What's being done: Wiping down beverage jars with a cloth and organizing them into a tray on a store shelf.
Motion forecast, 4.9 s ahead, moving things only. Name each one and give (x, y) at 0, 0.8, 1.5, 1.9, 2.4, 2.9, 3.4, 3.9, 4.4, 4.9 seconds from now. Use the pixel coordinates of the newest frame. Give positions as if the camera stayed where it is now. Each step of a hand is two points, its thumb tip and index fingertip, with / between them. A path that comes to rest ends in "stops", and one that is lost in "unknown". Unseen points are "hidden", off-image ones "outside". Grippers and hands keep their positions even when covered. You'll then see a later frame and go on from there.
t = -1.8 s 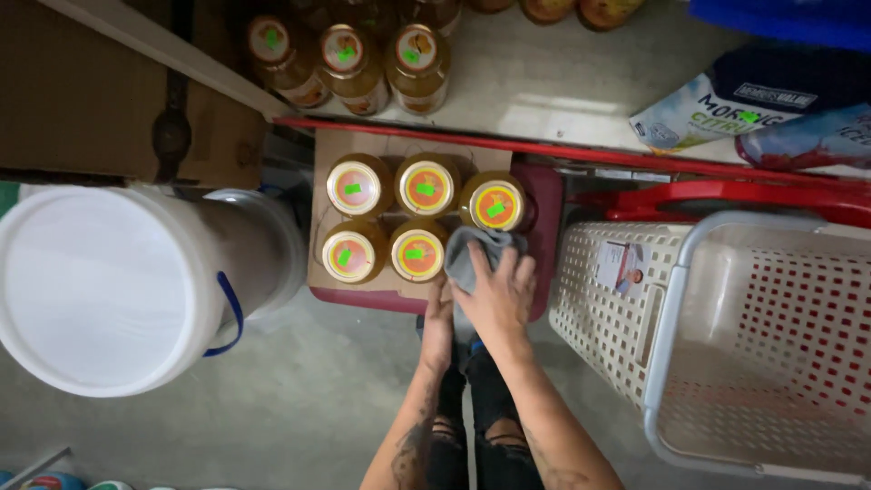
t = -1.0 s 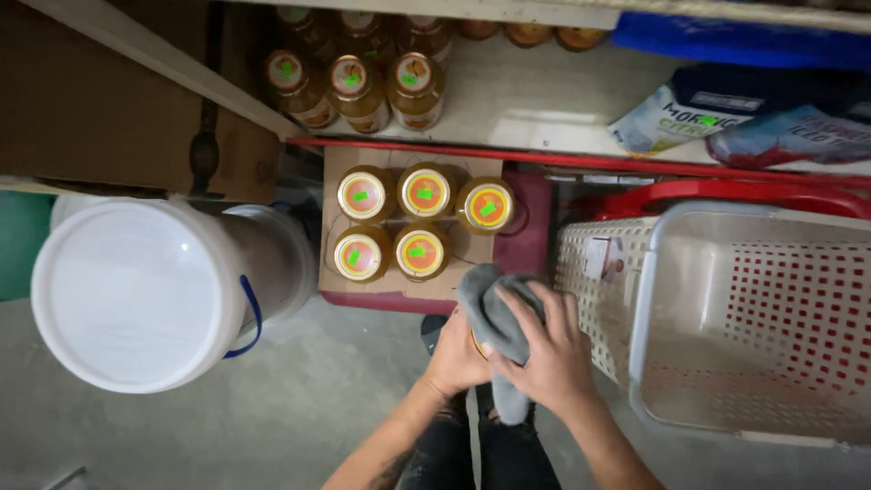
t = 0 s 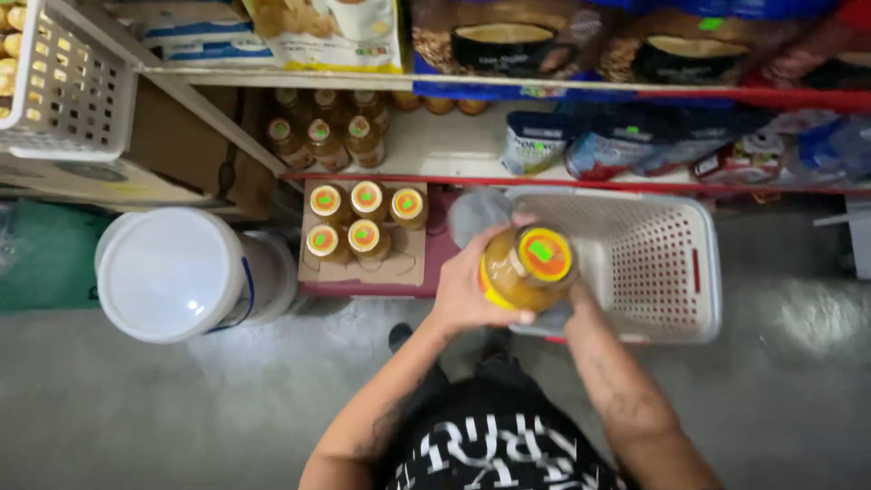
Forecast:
grey cloth: (483, 220) (605, 228) (561, 283) (571, 265) (520, 247) (546, 200) (573, 282) (512, 259) (584, 286) (585, 214)
honey citron tea jar with orange lid: (525, 268) (508, 242) (517, 248) (537, 211) (498, 206) (493, 202) (536, 203) (518, 195) (535, 220) (540, 223)
left hand: (532, 312)/(503, 223) (521, 249)/(503, 209) (508, 246)/(498, 201) (543, 237)/(505, 166) (505, 220)/(498, 186) (500, 222)/(491, 189) (562, 237)/(510, 166) (532, 222)/(510, 180) (526, 239)/(507, 164) (557, 239)/(527, 184)
right hand: (520, 275)/(522, 228) (555, 277)/(570, 235) (567, 216)/(538, 199) (601, 223)/(572, 198) (538, 227)/(548, 186) (506, 236)/(561, 184) (613, 213)/(572, 183) (558, 197)/(572, 157) (605, 188)/(596, 151) (626, 185)/(628, 139)

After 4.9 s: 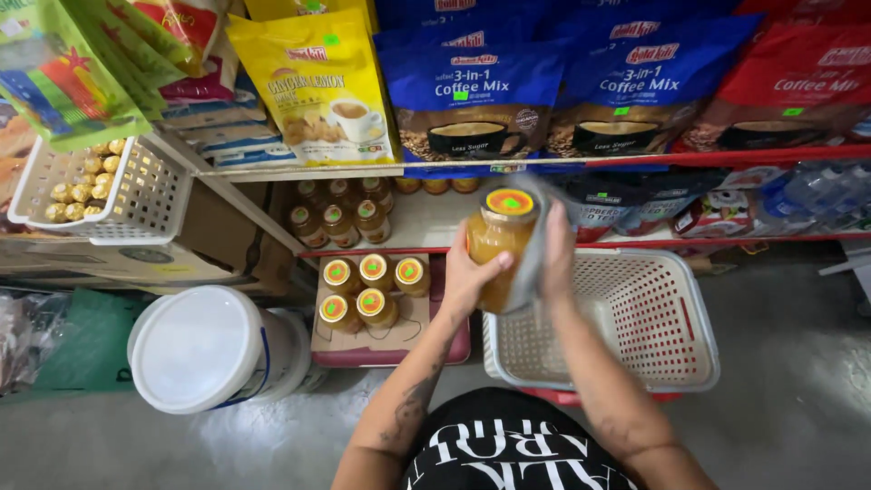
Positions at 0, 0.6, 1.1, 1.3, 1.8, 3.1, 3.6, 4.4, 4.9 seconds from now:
grey cloth: (532, 238) (541, 293) (518, 256) (489, 241) (545, 281) (537, 301) (501, 226) (531, 293) (507, 249)
honey citron tea jar with orange lid: (499, 248) (485, 246) (487, 236) (476, 238) (483, 243) (480, 238) (470, 246) (494, 223) (483, 234)
left hand: (511, 257)/(488, 221) (465, 253)/(466, 212) (480, 253)/(477, 225) (477, 246)/(480, 229) (455, 253)/(466, 221) (454, 249)/(462, 209) (473, 247)/(469, 219) (501, 234)/(457, 190) (488, 239)/(467, 204)
right hand: (554, 213)/(555, 183) (517, 255)/(500, 235) (543, 224)/(541, 200) (500, 212)/(489, 196) (498, 263)/(500, 241) (530, 235)/(497, 223) (499, 225)/(508, 183) (548, 226)/(519, 202) (520, 201)/(508, 197)

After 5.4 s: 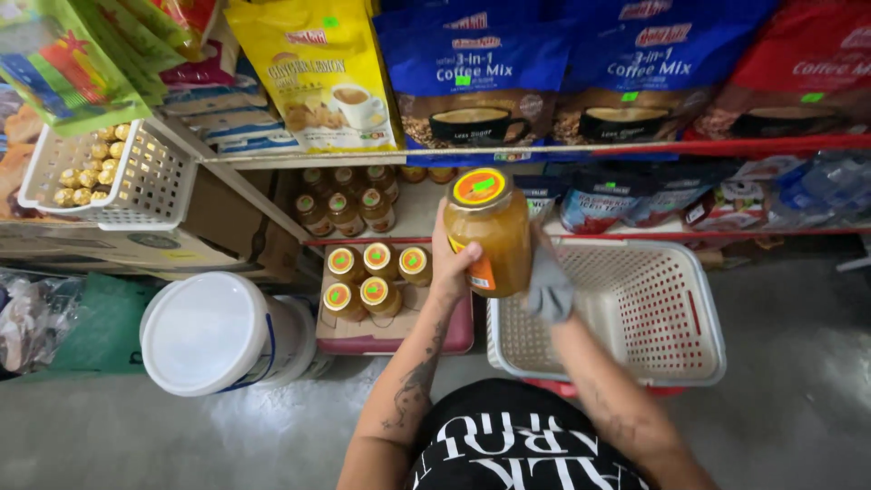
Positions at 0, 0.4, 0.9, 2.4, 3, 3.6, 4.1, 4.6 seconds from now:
grey cloth: (547, 279) (538, 254) (514, 270) (530, 295) (544, 257) (569, 305) (599, 254) (557, 259)
honey citron tea jar with orange lid: (489, 233) (485, 212) (475, 230) (483, 238) (495, 259) (518, 244) (551, 256) (499, 229)
left hand: (477, 245)/(461, 192) (470, 221)/(465, 192) (450, 235)/(454, 201) (442, 247)/(452, 222) (479, 252)/(481, 226) (495, 250)/(488, 203) (551, 258)/(535, 226) (487, 233)/(482, 199)
right hand: (531, 219)/(503, 211) (546, 224)/(539, 200) (526, 249)/(526, 221) (541, 243)/(517, 225) (523, 188)/(499, 199) (565, 240)/(530, 226) (596, 202)/(563, 188) (552, 219)/(529, 201)

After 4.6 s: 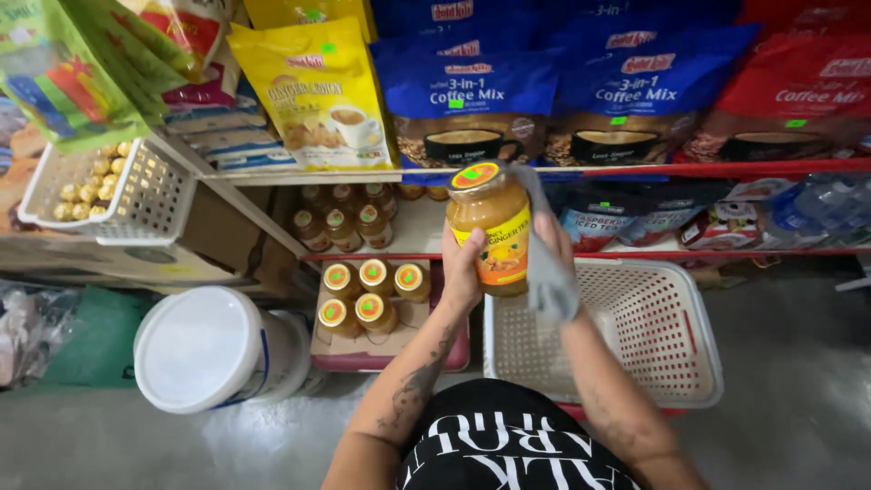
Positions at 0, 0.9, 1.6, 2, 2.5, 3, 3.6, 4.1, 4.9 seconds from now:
grey cloth: (547, 259) (523, 197) (529, 279) (526, 252) (502, 201) (521, 241) (482, 211) (508, 286) (499, 288)
honey citron tea jar with orange lid: (490, 227) (486, 234) (489, 220) (484, 219) (461, 222) (478, 200) (459, 197) (492, 197) (479, 200)
left hand: (477, 231)/(474, 200) (478, 221)/(482, 203) (477, 220)/(471, 185) (477, 223)/(465, 188) (465, 221)/(457, 197) (484, 209)/(454, 172) (476, 212)/(461, 181) (489, 213)/(449, 157) (471, 213)/(435, 161)
right hand: (542, 220)/(521, 203) (510, 206)/(518, 194) (539, 223)/(507, 217) (542, 212)/(532, 188) (486, 202)/(502, 175) (542, 208)/(524, 197) (475, 206)/(503, 159) (538, 212)/(509, 197) (529, 209)/(502, 191)

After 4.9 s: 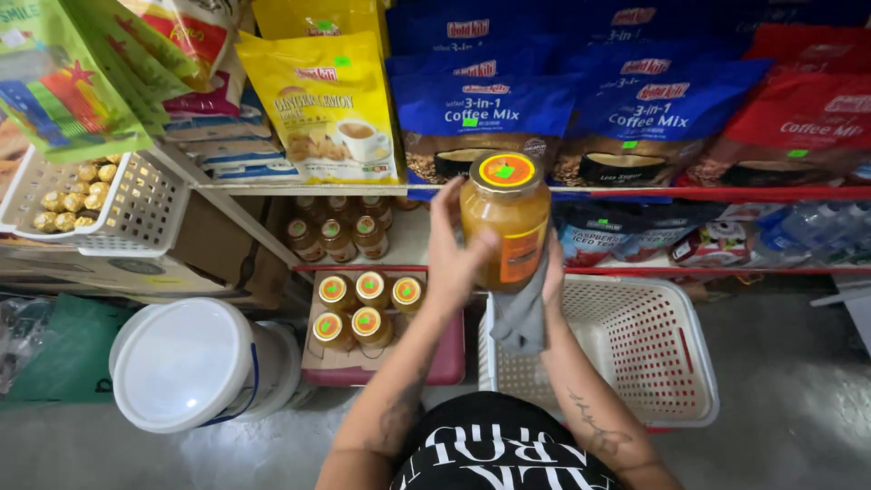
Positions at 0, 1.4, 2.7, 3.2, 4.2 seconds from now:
grey cloth: (521, 310) (467, 238) (596, 325) (511, 337) (521, 280)
honey citron tea jar with orange lid: (505, 220) (436, 268) (539, 350) (490, 282) (488, 294)
left hand: (503, 237)/(462, 180) (415, 256)/(436, 242) (540, 389)/(528, 302) (484, 299)/(493, 273) (488, 307)/(483, 262)
right hand: (555, 230)/(525, 210) (459, 221)/(464, 198) (525, 275)/(515, 266) (535, 277)/(531, 247) (515, 299)/(531, 250)

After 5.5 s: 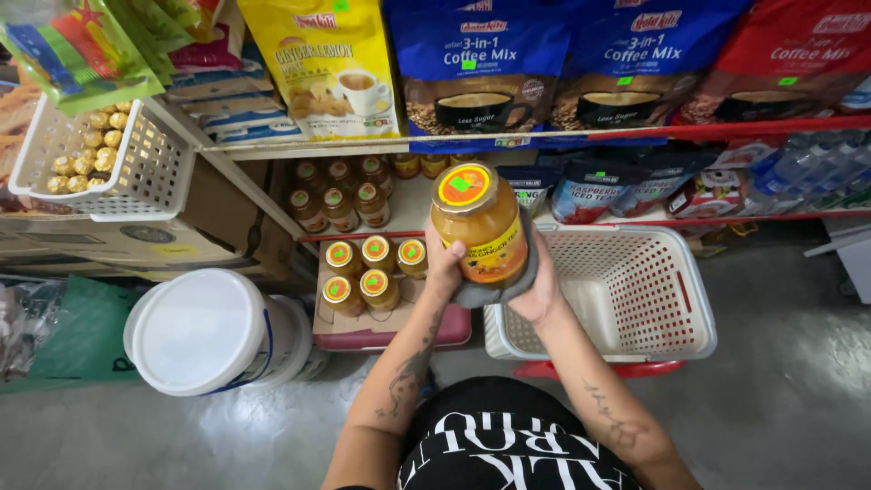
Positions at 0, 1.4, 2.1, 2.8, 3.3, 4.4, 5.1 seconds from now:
grey cloth: (504, 283) (448, 248) (441, 236) (435, 231) (433, 230) (433, 290) (447, 271)
honey citron tea jar with orange lid: (479, 225) (432, 196) (422, 197) (423, 200) hidden (393, 181) (393, 181)
honey citron tea jar with orange lid: (412, 256) (412, 256) (412, 256) (412, 256) (412, 256) (421, 299) (434, 310)
left hand: (458, 245)/(460, 197) (436, 224)/(420, 182) (429, 212)/(418, 191) (404, 193)/(417, 191) (400, 209)/(411, 207) (428, 321)/(419, 281) (440, 335)/(420, 288)
right hand: (530, 226)/(497, 215) (434, 223)/(459, 191) (423, 221)/(438, 194) (426, 206)/(434, 202) (435, 219)/(440, 213) (416, 308)/(427, 277) (455, 264)/(455, 247)

